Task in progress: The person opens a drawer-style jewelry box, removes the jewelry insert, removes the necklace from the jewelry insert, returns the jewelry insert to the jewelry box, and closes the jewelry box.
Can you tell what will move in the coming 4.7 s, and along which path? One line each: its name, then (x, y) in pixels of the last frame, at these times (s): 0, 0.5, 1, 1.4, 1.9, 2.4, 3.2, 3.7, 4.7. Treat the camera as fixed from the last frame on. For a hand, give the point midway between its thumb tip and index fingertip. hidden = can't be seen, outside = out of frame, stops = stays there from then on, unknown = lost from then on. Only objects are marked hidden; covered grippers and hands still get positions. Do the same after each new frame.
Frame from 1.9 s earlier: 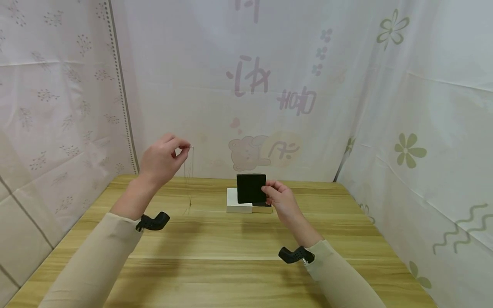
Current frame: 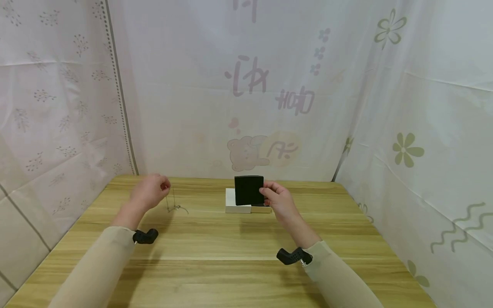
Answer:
left hand: (178, 190) (179, 201) (177, 207) (176, 204) (183, 198) (206, 191) (237, 202) stops

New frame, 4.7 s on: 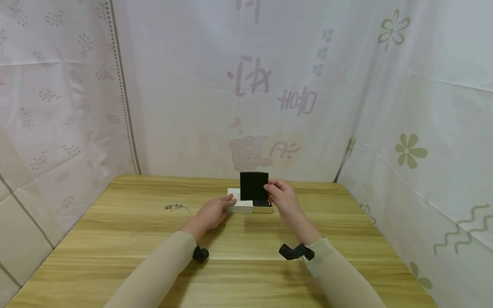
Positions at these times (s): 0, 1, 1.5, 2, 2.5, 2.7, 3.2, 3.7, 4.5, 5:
black square jewelry insert: (254, 186) (263, 180) (265, 181) (266, 182) (266, 186) (266, 188) (265, 192) (264, 195) stops
right hand: (274, 186) (282, 180) (283, 179) (285, 180) (284, 183) (283, 185) (282, 188) (282, 191) stops

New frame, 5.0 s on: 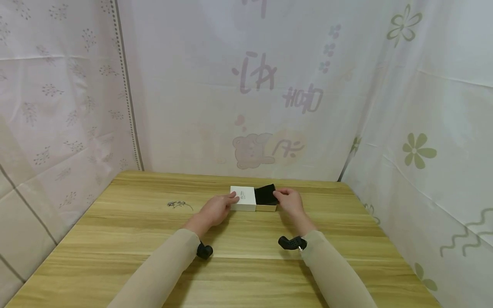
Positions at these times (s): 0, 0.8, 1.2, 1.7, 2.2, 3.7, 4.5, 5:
right hand: (283, 192) (280, 195) (278, 200) (283, 195) (285, 201) (277, 199) stops

